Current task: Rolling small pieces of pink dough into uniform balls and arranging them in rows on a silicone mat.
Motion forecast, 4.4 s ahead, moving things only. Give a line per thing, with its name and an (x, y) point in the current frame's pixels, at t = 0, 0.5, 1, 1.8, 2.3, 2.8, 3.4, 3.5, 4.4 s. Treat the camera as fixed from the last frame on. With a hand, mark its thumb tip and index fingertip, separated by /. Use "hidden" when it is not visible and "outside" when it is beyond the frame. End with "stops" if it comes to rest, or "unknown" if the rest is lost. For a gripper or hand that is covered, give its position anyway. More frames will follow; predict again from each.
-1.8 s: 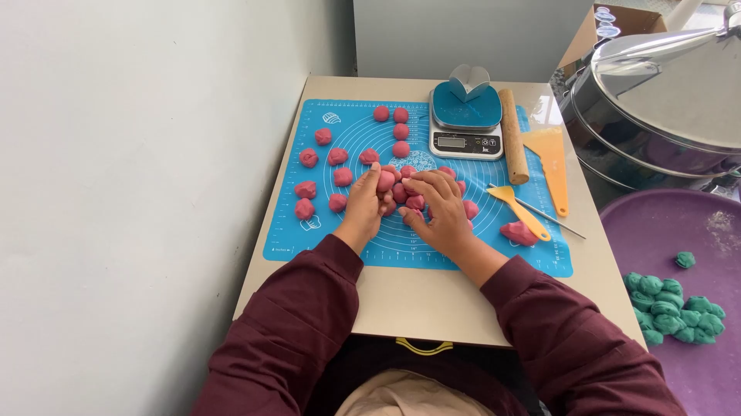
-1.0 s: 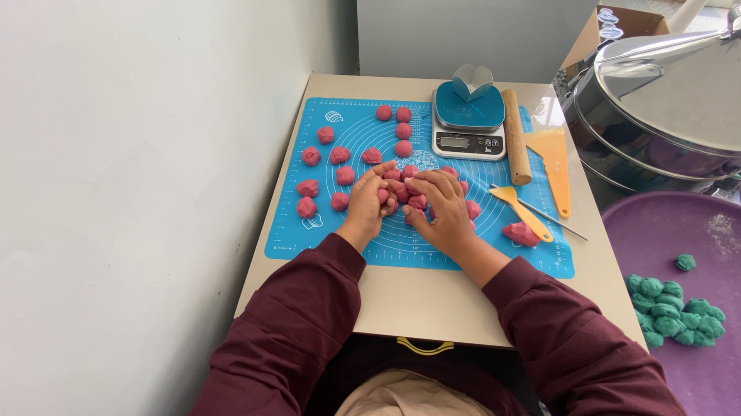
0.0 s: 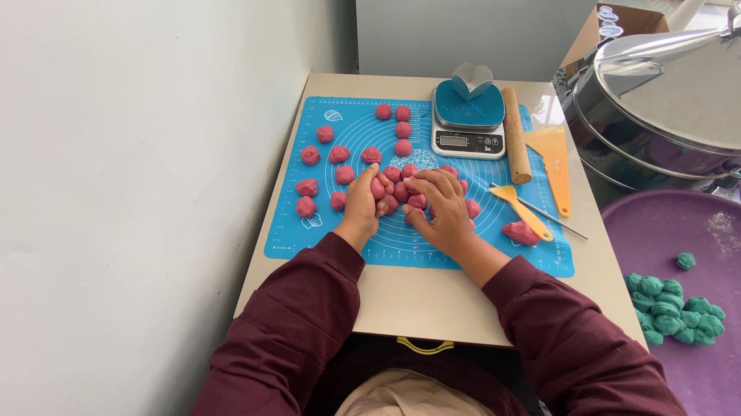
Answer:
pink dough ball: (377, 188) (385, 188) (382, 185) (400, 188) (385, 119) (381, 126) stops
pink dough ball: (370, 155) (370, 155) (370, 155) (370, 155) (370, 155) (370, 155) (383, 146) (399, 158) (427, 204)
left hand: (374, 165)/(388, 180) (390, 168)/(397, 173) (380, 168)/(389, 175) (395, 165)/(417, 166) (365, 161)/(359, 143) (377, 169)/(377, 155) (369, 165)/(370, 152) (371, 164)/(374, 154) (431, 198)/(439, 190)
right hand: (404, 206)/(405, 182) (404, 205)/(404, 182) (405, 204)/(405, 182) (393, 202)/(397, 176) (384, 128)/(383, 110) (375, 138)/(374, 115) (379, 152)/(374, 144) (393, 161)/(390, 154) (420, 217)/(422, 191)

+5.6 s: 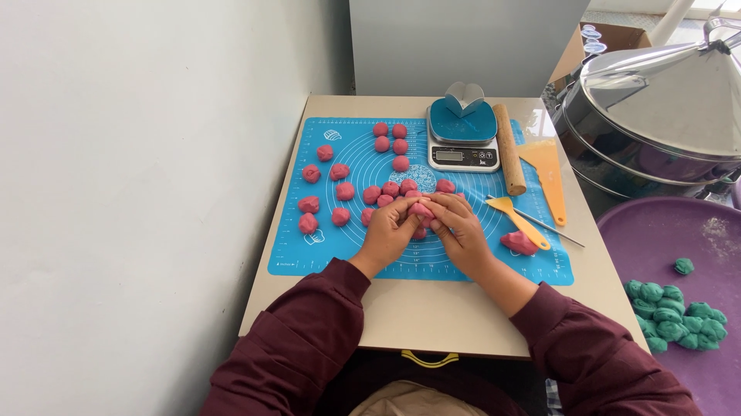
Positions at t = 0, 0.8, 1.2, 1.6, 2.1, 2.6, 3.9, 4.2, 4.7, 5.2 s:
pink dough ball: (421, 209) (428, 217) (432, 214) (423, 216) (428, 220) (429, 221) (440, 243) (438, 226) (433, 218) (432, 223)
left hand: (427, 209)/(433, 199) (428, 217)/(438, 209) (428, 220)/(441, 204) (429, 217)/(430, 219) (438, 228)/(435, 227) (425, 222)/(436, 231) (433, 226)/(444, 242) (436, 222)/(454, 224) (424, 216)/(443, 212) (441, 230)/(442, 218)
right hand: (431, 218)/(422, 202) (418, 231)/(419, 201) (432, 218)/(422, 201) (423, 239)/(419, 199) (436, 219)/(425, 207) (424, 237)/(427, 203) (417, 242)/(432, 234) (426, 244)/(431, 200) (422, 229)/(427, 198) (436, 222)/(423, 200)

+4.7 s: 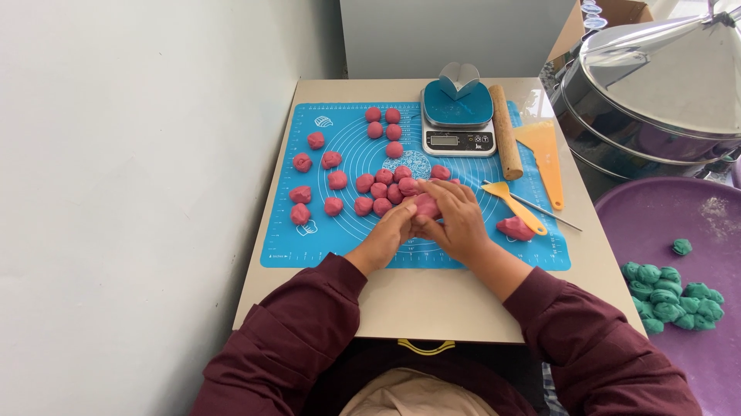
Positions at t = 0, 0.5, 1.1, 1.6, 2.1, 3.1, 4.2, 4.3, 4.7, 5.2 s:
pink dough ball: (425, 206) (424, 211) (430, 225) hidden hidden hidden (579, 291) hidden hidden hidden
left hand: (416, 203)/(436, 199) (434, 217)/(434, 205) (423, 216)/(436, 230) (436, 227)/(455, 230) (446, 236)/(458, 217) (444, 239)/(456, 226) stops
right hand: (414, 217)/(419, 184) (428, 210)/(414, 187) (413, 226)/(411, 205) (440, 245)/(434, 228) (540, 289)/(541, 258) (572, 283)/(591, 248) (566, 252)/(595, 221) (572, 279)/(591, 242) (506, 264)/(529, 221) (496, 283)/(505, 242)

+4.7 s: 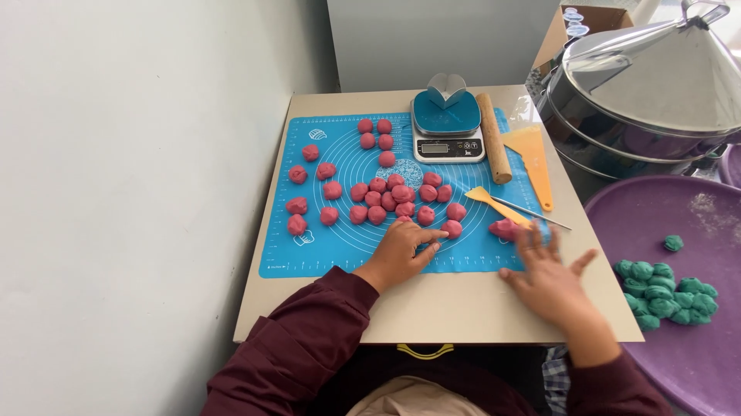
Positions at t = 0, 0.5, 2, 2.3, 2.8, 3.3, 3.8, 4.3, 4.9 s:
left hand: (437, 245)/(449, 235) (434, 240)/(447, 232) (400, 210)/(389, 190) stops
right hand: (500, 266)/(520, 223) (490, 285)/(498, 245) (503, 268)/(503, 230) (541, 299)/(550, 261) (530, 272)/(556, 233) (518, 276)/(505, 236) (529, 316)/(496, 270) (534, 289)/(547, 256) (545, 272)/(553, 242)

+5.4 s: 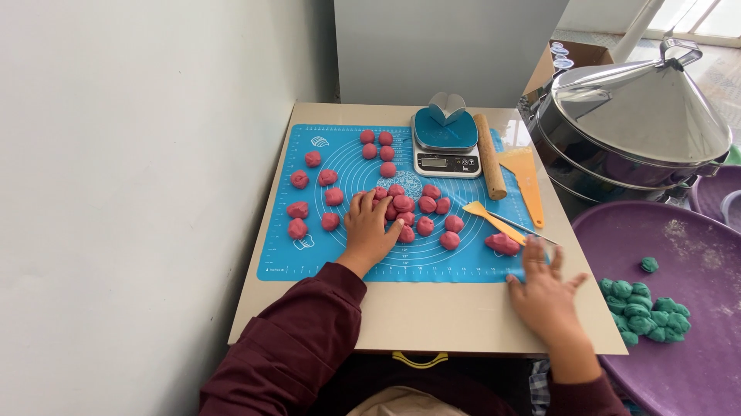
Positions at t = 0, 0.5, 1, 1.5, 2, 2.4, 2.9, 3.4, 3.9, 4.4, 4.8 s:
pink dough ball: hidden hidden (550, 310) (550, 316) (551, 322) (551, 327) hidden hidden hidden (546, 325) hidden
right hand: (509, 275)/(528, 236) (499, 310)/(499, 278) (532, 300)/(557, 272) (507, 278)/(533, 243) (487, 292)/(482, 260) (523, 321)/(537, 281) (519, 280)/(535, 242) (490, 286)/(487, 252) (486, 324)/(481, 295) (518, 319)/(528, 284) (471, 303)/(485, 263)

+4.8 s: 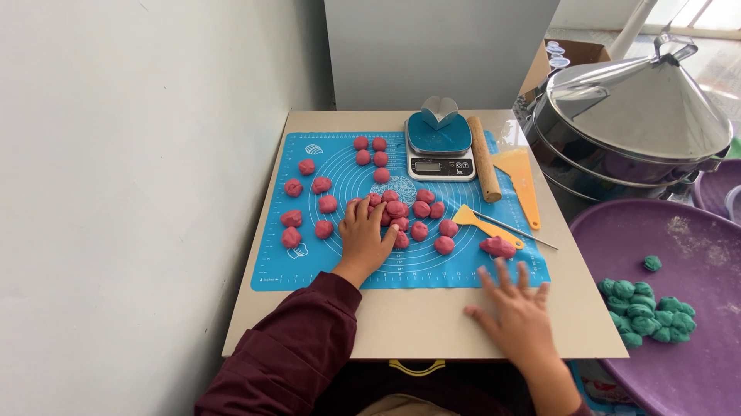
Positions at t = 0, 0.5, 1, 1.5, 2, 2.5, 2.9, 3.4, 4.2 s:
pink dough ball: hidden hidden hidden hidden hidden hidden (519, 299) (411, 217) (394, 216)
left hand: (394, 226)/(384, 205) (395, 226)/(384, 204) (395, 227)/(385, 205) (395, 227)/(384, 205) (395, 226)/(385, 205) (396, 227)/(386, 205) (396, 226)/(385, 202) (415, 215)/(418, 191) (393, 202)/(406, 213)
right hand: (466, 309)/(480, 267) (476, 327)/(472, 296) (524, 315)/(529, 279) (496, 282)/(528, 243) (494, 285)/(495, 250) (478, 315)/(474, 277) (504, 297)/(507, 272) (412, 203)/(405, 172) (380, 228)/(393, 201)

